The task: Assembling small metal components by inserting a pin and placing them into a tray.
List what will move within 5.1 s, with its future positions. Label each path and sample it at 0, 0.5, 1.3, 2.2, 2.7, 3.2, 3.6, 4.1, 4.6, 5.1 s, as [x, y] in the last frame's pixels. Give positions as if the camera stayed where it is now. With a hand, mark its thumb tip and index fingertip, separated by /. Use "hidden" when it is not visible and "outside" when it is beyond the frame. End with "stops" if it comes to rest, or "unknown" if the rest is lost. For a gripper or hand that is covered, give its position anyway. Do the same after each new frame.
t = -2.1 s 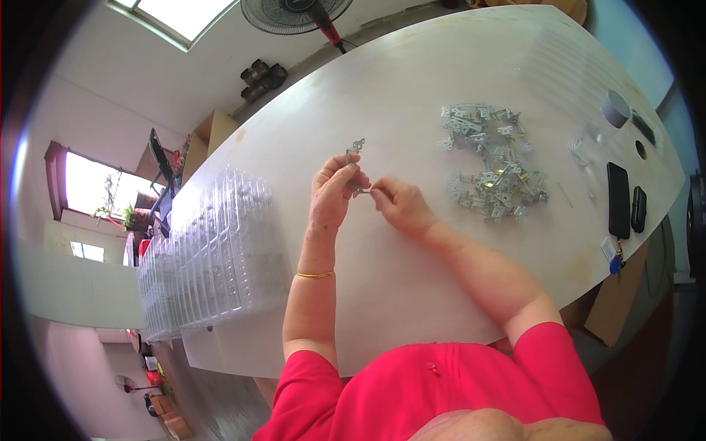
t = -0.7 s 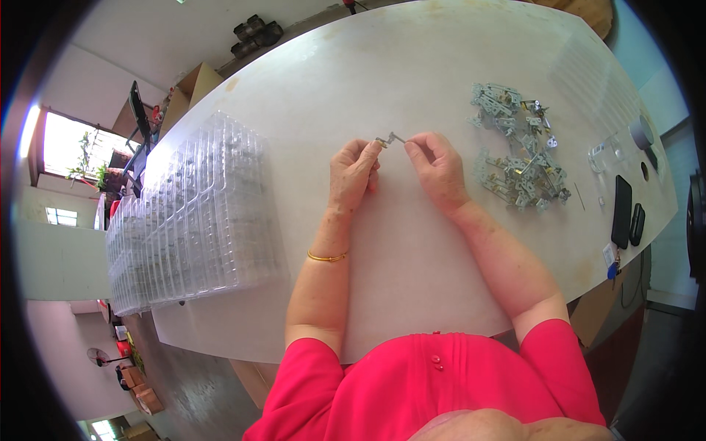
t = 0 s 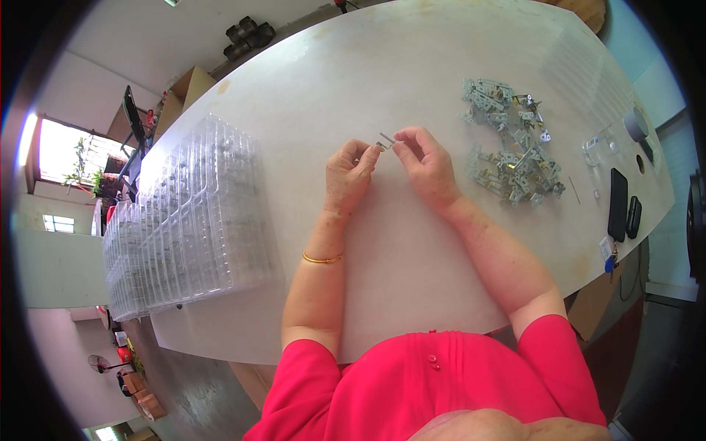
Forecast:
thin metal pin: [387, 139] [394, 133] [388, 140] [389, 146] [396, 139] [394, 139] [407, 128] [387, 140] stops
left hand: [376, 145]/[375, 155] [389, 156]/[385, 161] [362, 142]/[365, 152] [381, 157]/[379, 166] [373, 146]/[372, 161] [359, 139]/[378, 157] [366, 144]/[377, 126] [359, 139]/[378, 145] [362, 141]/[378, 151] [356, 151]/[367, 155]
right hand: [397, 146]/[400, 139] [402, 140]/[402, 138] [397, 147]/[399, 147] [397, 148]/[390, 149] [402, 143]/[398, 143] [398, 147]/[394, 144] [411, 131]/[406, 132] [393, 147]/[391, 149] [390, 148]/[389, 151] [381, 151]/[384, 144]

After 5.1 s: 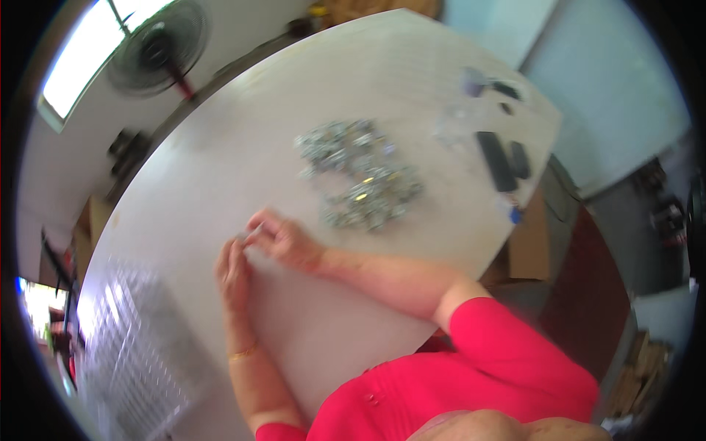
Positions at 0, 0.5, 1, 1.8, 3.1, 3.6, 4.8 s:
thin metal pin: [250, 229] [249, 227] [248, 225] hidden [250, 223] hidden [268, 241]
grey metal hinge bracket: [245, 239] [253, 241] [235, 253] [226, 242] [247, 239] [250, 226] [262, 229]
left hand: [235, 244]/[246, 244] [244, 245]/[251, 244] [223, 239]/[243, 239] [225, 246]/[232, 237] [253, 236]/[254, 243] [244, 238]/[252, 235] [267, 244]/[260, 227]
right hand: [252, 237]/[253, 229] [246, 235]/[247, 230] [255, 228]/[257, 229] [246, 238]/[235, 240] [256, 226]/[255, 227] [260, 209]/[261, 209] [276, 239]/[280, 238]

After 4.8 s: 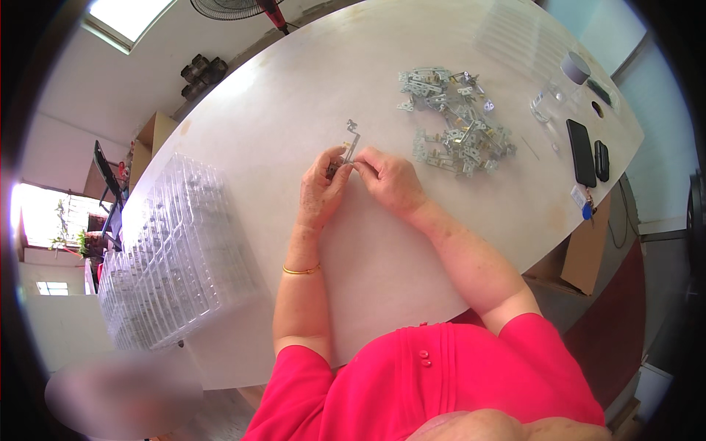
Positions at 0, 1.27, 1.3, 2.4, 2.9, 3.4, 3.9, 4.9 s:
thin metal pin: [351, 163] [357, 153] [355, 148] [373, 136] [376, 133] [376, 133] [382, 125] [378, 122]
grey metal hinge bracket: [345, 151] [331, 162] [329, 157] [181, 245] [184, 252] hidden hidden [196, 257]
left hand: [348, 167]/[344, 150] [328, 163]/[318, 160] [329, 163]/[319, 159] [188, 250]/[185, 255] [189, 257]/[185, 264] [190, 251]/[188, 261] [201, 240]/[197, 247] [318, 197]/[302, 195]
right hand: [359, 162]/[364, 163] [365, 156]/[368, 156] [365, 155]/[367, 155] [380, 141]/[380, 145] [382, 138]/[381, 143] [383, 138]/[382, 143] [387, 130]/[386, 132] [385, 127]/[382, 128]

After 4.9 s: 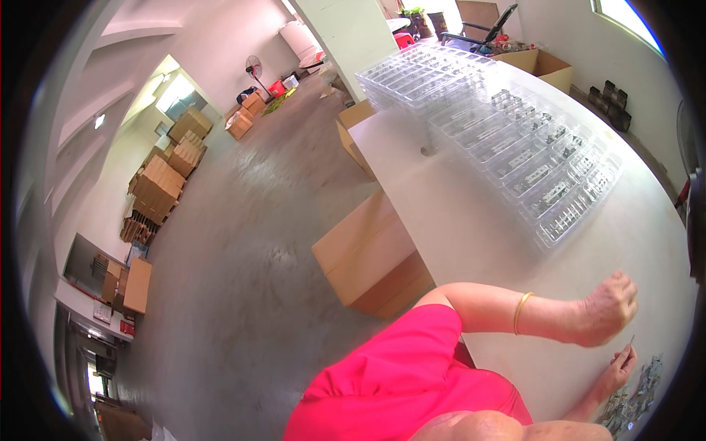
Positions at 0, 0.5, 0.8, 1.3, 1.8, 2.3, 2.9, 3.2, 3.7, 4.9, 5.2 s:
thin metal pin: [631, 341] [615, 332] [603, 325] [577, 310] [575, 309] [573, 307] [608, 322] [623, 328] [624, 303] [619, 304] [619, 310]
grey metal hinge bracket: hidden hidden hidden hidden hidden hidden [650, 347] [627, 306] [611, 292] [612, 306] [609, 312]
left hand: [611, 322]/[616, 310] [621, 353]/[625, 350] [623, 377]/[629, 375] [605, 386]/[617, 380] [607, 370]/[610, 372] [612, 413]/[620, 405] [648, 344]/[647, 345] [626, 300]/[625, 304] [615, 282]/[609, 297] [611, 300]/[604, 304] [610, 310]/[602, 310]
right hand: [628, 348]/[626, 345] [604, 318]/[603, 316] [579, 319]/[579, 319] [566, 325]/[571, 330] [566, 320]/[567, 328] [562, 319]/[570, 323] [582, 322]/[582, 322] [621, 339]/[620, 338] [622, 311]/[622, 312] [615, 318]/[618, 311] [618, 315]/[619, 314]

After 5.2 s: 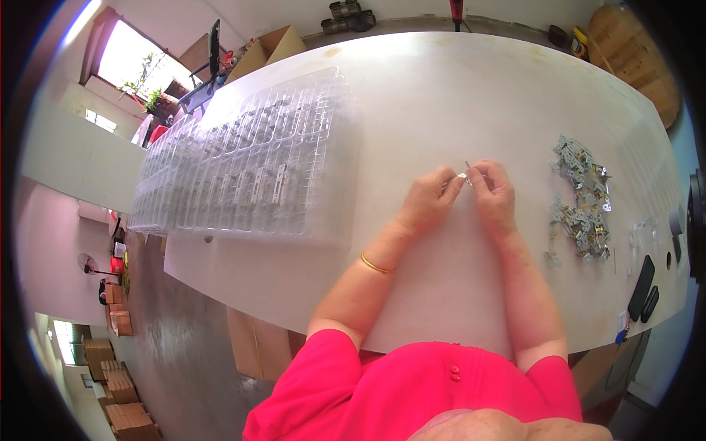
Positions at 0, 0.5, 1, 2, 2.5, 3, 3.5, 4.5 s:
grey metal hinge bracket: [460, 178] [435, 162] [441, 164] [455, 176] [452, 180] [461, 167] [436, 167] [439, 165]
left hand: [458, 177]/[452, 184] [429, 156]/[439, 169] [435, 159]/[442, 173] [452, 172]/[452, 186] [433, 153]/[454, 179] [453, 171]/[463, 158] [429, 159]/[439, 174] [435, 161]/[439, 177]

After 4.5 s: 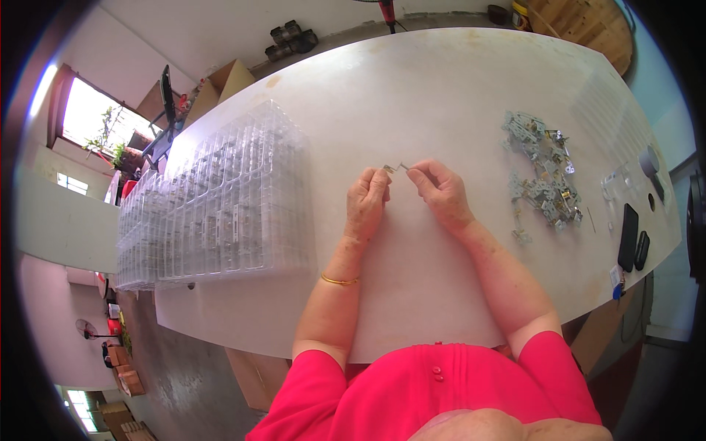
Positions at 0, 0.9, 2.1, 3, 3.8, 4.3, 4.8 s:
thin metal pin: [405, 168] [405, 170] [422, 152] [402, 161] [404, 167] [412, 157] [423, 147]
grey metal hinge bracket: [387, 172] [387, 175] [407, 177] [404, 177] [408, 188] [403, 188] [400, 166]
left hand: [381, 170]/[389, 184] [378, 168]/[389, 185] [400, 177]/[403, 190] [394, 178]/[399, 187] [410, 192]/[404, 192] [410, 188]/[405, 182] [398, 183]/[399, 175]
right hand: [412, 173]/[413, 176] [411, 174]/[412, 177] [422, 159]/[423, 160] [420, 171]/[407, 172] [411, 168]/[409, 163] [417, 164]/[412, 164] [427, 156]/[425, 153]

